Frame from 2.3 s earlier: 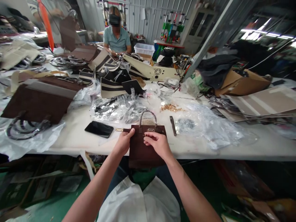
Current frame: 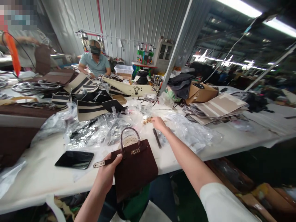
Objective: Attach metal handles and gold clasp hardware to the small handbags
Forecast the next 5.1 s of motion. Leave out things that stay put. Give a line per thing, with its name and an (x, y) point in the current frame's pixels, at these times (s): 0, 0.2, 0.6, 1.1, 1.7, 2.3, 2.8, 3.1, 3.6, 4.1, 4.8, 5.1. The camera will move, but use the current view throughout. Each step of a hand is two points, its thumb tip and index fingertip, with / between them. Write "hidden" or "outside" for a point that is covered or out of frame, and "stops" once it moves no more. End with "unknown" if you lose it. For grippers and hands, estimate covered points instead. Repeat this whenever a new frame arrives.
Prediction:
left hand: (123, 154)/(123, 151) (120, 154)/(120, 151) (117, 156)/(116, 152) (115, 158)/(115, 154) stops

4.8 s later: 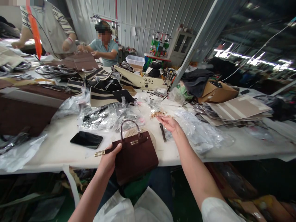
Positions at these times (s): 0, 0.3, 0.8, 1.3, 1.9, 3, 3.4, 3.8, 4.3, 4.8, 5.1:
small gold hardware piece: (158, 117) (156, 122) (154, 130) (146, 138) (148, 137) (147, 139) (147, 139) (146, 139) (149, 139) hidden hidden
left hand: (124, 144)/(122, 141) (123, 144)/(122, 142) (122, 145)/(122, 142) (125, 143)/(124, 141) (127, 142)/(126, 140) (129, 143)/(128, 141) stops
right hand: (161, 119)/(161, 113) (156, 122)/(159, 121) (154, 130)/(153, 130) (146, 140)/(143, 139) (149, 138)/(147, 137) (148, 139)/(144, 140) (149, 139)/(146, 141) (148, 140)/(145, 141) (150, 141)/(163, 132) (149, 144)/(149, 141) (149, 144)/(150, 142)

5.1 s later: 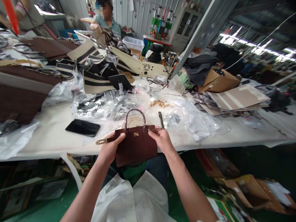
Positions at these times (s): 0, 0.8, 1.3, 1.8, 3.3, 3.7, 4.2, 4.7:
small dark brown handbag: (136, 146) (136, 145) (136, 144) (136, 145) (135, 146) (141, 142) (183, 150) (268, 193)
left hand: (126, 134)/(126, 131) (126, 135)/(127, 132) (125, 134)/(126, 131) (125, 133)/(126, 129) (130, 131)/(128, 130) (133, 129)/(131, 127) outside/(187, 139) unknown
right hand: (148, 131)/(149, 130) (149, 131)/(148, 128) (147, 131)/(147, 128) (147, 130)/(150, 123) (142, 138)/(133, 134) (142, 146)/(141, 134) (154, 148)/(186, 138) (265, 167)/(265, 154)

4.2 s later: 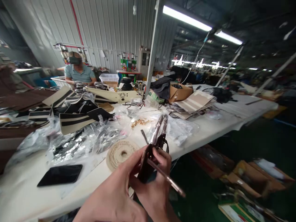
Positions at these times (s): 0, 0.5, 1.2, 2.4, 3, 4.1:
small dark brown handbag: (152, 162) (176, 173) (130, 190) (123, 177) (129, 169) (128, 171)
left hand: outside/(151, 151) outside/(169, 138) (101, 192)/(110, 172) (112, 168)/(108, 175) (116, 153)/(114, 154) (117, 154)/(113, 150)
right hand: (133, 169)/(154, 150) (175, 156)/(178, 147) (167, 147)/(163, 142) (136, 156)/(135, 152) (134, 146)/(134, 145) (135, 148)/(135, 142)

